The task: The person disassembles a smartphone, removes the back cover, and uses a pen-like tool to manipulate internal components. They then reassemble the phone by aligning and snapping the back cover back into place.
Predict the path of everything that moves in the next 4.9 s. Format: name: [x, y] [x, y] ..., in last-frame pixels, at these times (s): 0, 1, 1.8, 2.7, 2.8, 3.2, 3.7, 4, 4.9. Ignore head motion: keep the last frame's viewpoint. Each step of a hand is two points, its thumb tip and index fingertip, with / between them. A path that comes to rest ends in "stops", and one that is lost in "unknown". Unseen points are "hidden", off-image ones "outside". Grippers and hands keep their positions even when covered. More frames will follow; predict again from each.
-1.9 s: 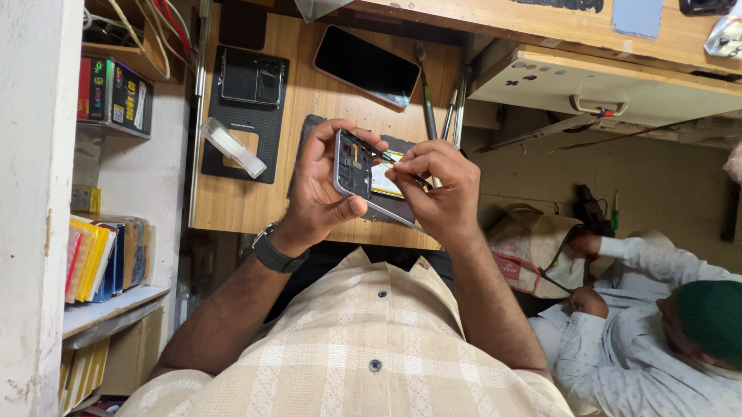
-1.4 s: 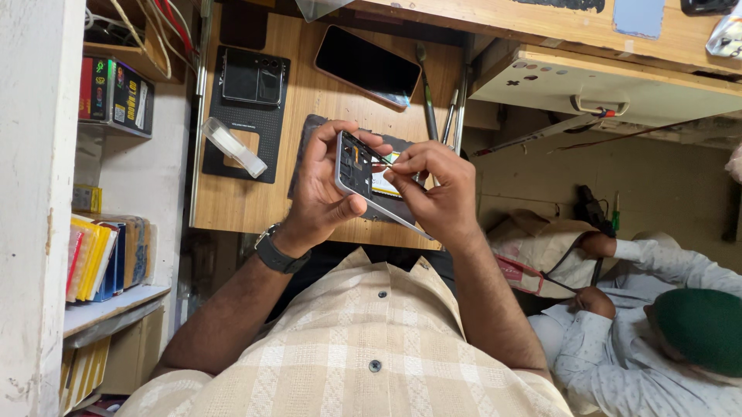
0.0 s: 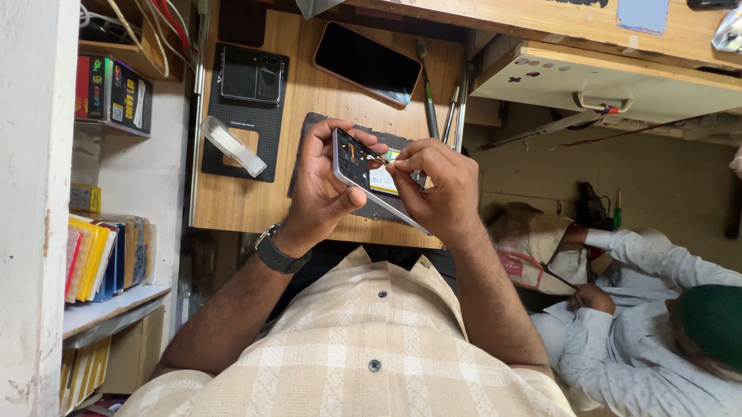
silver-edged phone back frame: [377, 182] [380, 180] [382, 181] [385, 186] [384, 187] [383, 186] [389, 190] [389, 189] [413, 183]
left hand: [362, 196]/[349, 123] [367, 190]/[354, 121] [365, 184]/[359, 122] [372, 188]/[363, 127] [369, 186]/[361, 126] [370, 188]/[361, 127] [387, 211]/[369, 130] [389, 213]/[367, 132] [356, 175]/[359, 164]
right hand: [392, 166]/[406, 170] [387, 181]/[385, 166] [401, 178]/[389, 168] [391, 165]/[395, 159] [389, 168]/[394, 159] [391, 171]/[394, 154] [393, 172]/[396, 144] [392, 167]/[397, 142] [388, 193]/[379, 158]

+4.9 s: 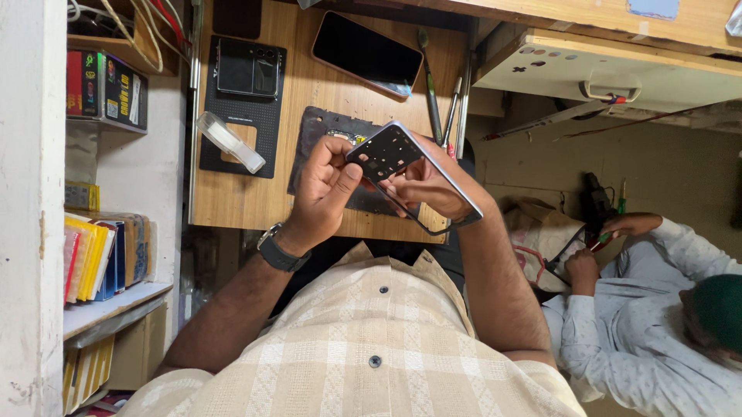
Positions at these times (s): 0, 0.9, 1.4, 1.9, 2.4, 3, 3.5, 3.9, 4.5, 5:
silver-edged phone back frame: [413, 176] [364, 137] [357, 152] [356, 165] stops
left hand: [356, 169]/[358, 158] [318, 154]/[312, 142] [331, 182]/[306, 122] [331, 192]/[320, 130] stops
right hand: [388, 187]/[379, 151] [379, 186]/[385, 167] [381, 181]/[379, 164] [365, 199]/[366, 173] [355, 184]/[354, 177] [363, 175]/[356, 174] [362, 175]/[354, 172] [364, 176]/[350, 174] [371, 181]/[351, 176] [375, 182]/[350, 175]

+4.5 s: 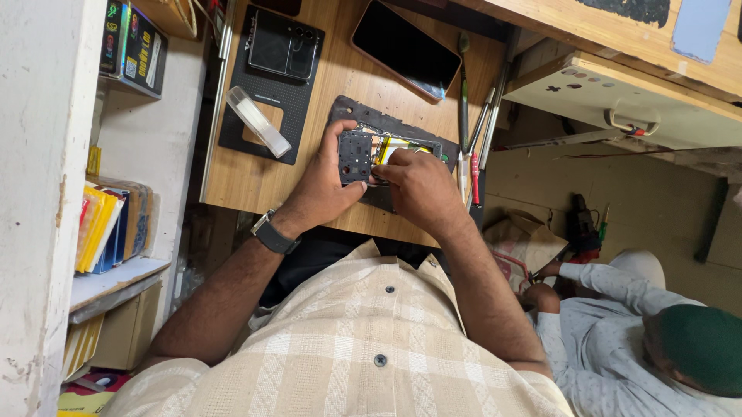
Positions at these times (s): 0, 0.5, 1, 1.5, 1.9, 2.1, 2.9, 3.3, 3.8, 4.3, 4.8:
silver-edged phone back frame: [386, 160] [385, 162] [386, 163] [385, 163] [384, 163] [385, 163] [389, 165] [388, 167] [386, 168] [393, 169] [399, 173]
right hand: [396, 181]/[376, 173] [400, 183]/[376, 172] [397, 183]/[377, 172] [395, 185]/[373, 172] [398, 184]/[375, 172] [396, 183]/[375, 171] [389, 187]/[378, 174] [389, 190]/[377, 176] [389, 188]/[371, 176] [422, 187]/[423, 163] [407, 214]/[419, 154]

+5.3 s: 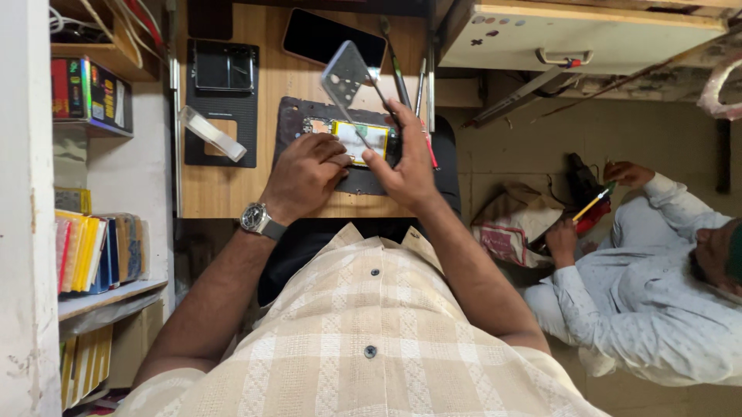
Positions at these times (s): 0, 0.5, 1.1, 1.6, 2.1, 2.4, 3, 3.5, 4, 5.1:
silver-edged phone back frame: [362, 102] [354, 100] [362, 93] [381, 95] [379, 93] [378, 94] [377, 93] [373, 94] [362, 99] [335, 108]
left hand: [346, 172]/[345, 160] [340, 166]/[345, 154] [341, 162]/[346, 153] [344, 167]/[343, 148] [343, 165]/[346, 153] [343, 166]/[346, 154] [343, 164]/[345, 151] [342, 165]/[343, 154] [317, 163]/[308, 99] [318, 108]/[319, 94]
right hand: [367, 152]/[393, 100] [358, 149]/[388, 106] [365, 144]/[393, 103] [380, 144]/[402, 105] [378, 143]/[401, 106] [379, 143]/[402, 105] [379, 144]/[401, 105] [376, 143]/[400, 105] [371, 143]/[390, 106] [360, 143]/[363, 123]

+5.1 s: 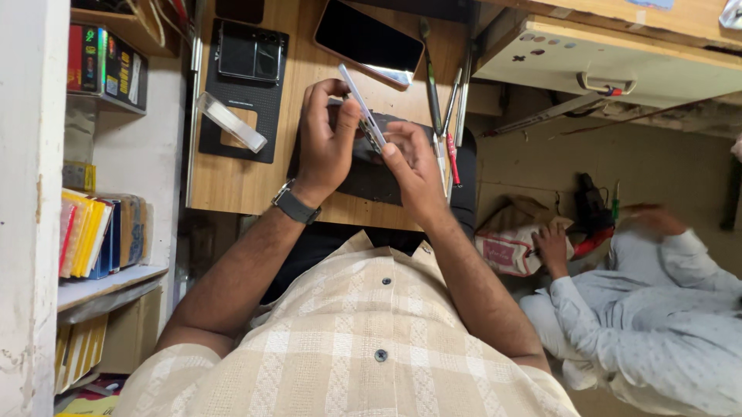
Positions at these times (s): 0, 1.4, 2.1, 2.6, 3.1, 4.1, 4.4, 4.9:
silver-edged phone back frame: [364, 109] [353, 120] [372, 121] [357, 141] [359, 143] [365, 142] [368, 142] [373, 144]
opened phone body with battery: [369, 132] [347, 152] [355, 146] [359, 143] [362, 144] [361, 143] [364, 144] [368, 145]
left hand: [349, 109]/[348, 92] [321, 127]/[344, 114] [345, 154]/[350, 108] [344, 147]/[355, 108] [344, 142]/[357, 107] [356, 137]/[352, 99] [357, 141]/[356, 101] [361, 145]/[366, 113]
right hand: [386, 148]/[389, 127] [369, 157]/[367, 141] [383, 154]/[374, 137] [356, 177]/[370, 134] [355, 178]/[369, 131] [374, 160]/[369, 139] [372, 156]/[371, 147] [375, 154]/[377, 140]

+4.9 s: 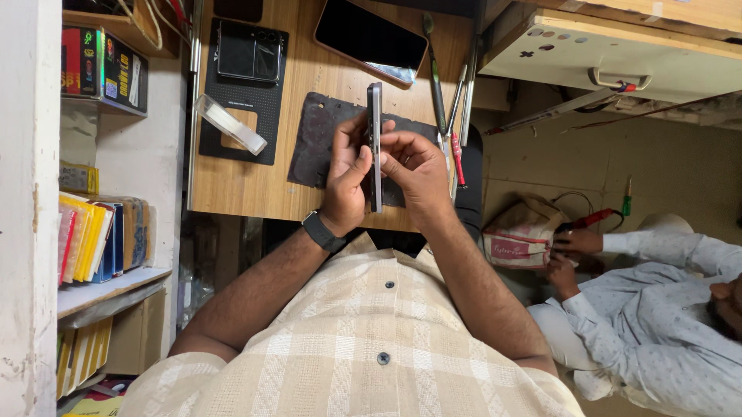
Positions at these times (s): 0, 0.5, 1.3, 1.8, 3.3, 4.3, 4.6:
left hand: [364, 147]/[370, 114] [389, 163]/[378, 113] [378, 181]/[391, 110] [377, 177]/[388, 114] [376, 172]/[389, 118] [381, 178]/[392, 121] [380, 180]/[392, 121]
right hand: [379, 156]/[381, 142] [379, 154]/[385, 132] [374, 161]/[419, 85] [373, 162]/[405, 92] [374, 160]/[409, 88] [399, 125]/[404, 99] [400, 122]/[402, 101]

